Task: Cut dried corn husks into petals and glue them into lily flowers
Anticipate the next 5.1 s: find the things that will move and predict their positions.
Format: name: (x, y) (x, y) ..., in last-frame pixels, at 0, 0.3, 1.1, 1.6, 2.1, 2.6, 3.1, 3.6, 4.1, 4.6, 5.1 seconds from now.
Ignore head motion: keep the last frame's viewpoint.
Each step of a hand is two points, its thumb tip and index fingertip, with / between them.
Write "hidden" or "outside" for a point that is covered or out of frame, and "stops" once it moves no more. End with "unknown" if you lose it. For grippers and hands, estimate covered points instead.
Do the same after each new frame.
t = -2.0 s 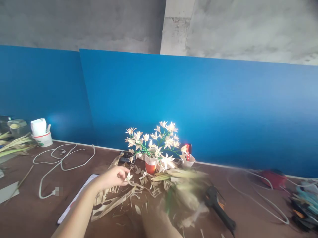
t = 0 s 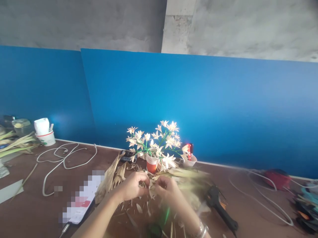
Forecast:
small corn husk lily flower: (151, 182) (151, 183) (149, 180) (149, 181) (142, 175) (143, 175) hidden hidden hidden hidden hidden
left hand: (151, 193)/(150, 191) (155, 190)/(150, 192) (151, 182)/(147, 186) (149, 183)/(147, 188) (138, 176)/(138, 179) (138, 179)/(140, 179) (134, 173)/(134, 175) (134, 177)/(134, 180) (135, 170)/(136, 174) (135, 171)/(131, 179) (125, 193)/(127, 193)
right hand: (157, 188)/(158, 190) (156, 187)/(158, 191) (153, 183)/(156, 192) (154, 183)/(156, 189) (161, 178)/(162, 184) (162, 199)/(151, 192) (156, 205)/(146, 193) (156, 200)/(149, 193) (150, 184)/(144, 179) (163, 182)/(153, 174) outside/(136, 232)

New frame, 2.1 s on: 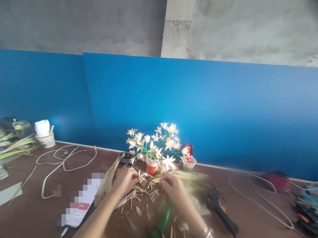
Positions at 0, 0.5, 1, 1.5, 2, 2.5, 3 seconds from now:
left hand: (137, 179)/(138, 181) (138, 181)/(140, 181) (134, 175)/(134, 177) (134, 179)/(133, 182) (135, 172)/(135, 177) (135, 173)/(130, 182) (125, 195)/(127, 195)
right hand: (161, 180)/(162, 186) (162, 201)/(151, 194) (156, 207)/(146, 195) (156, 202)/(149, 196) (149, 186)/(143, 181) (162, 185)/(153, 176) outside/(136, 236)

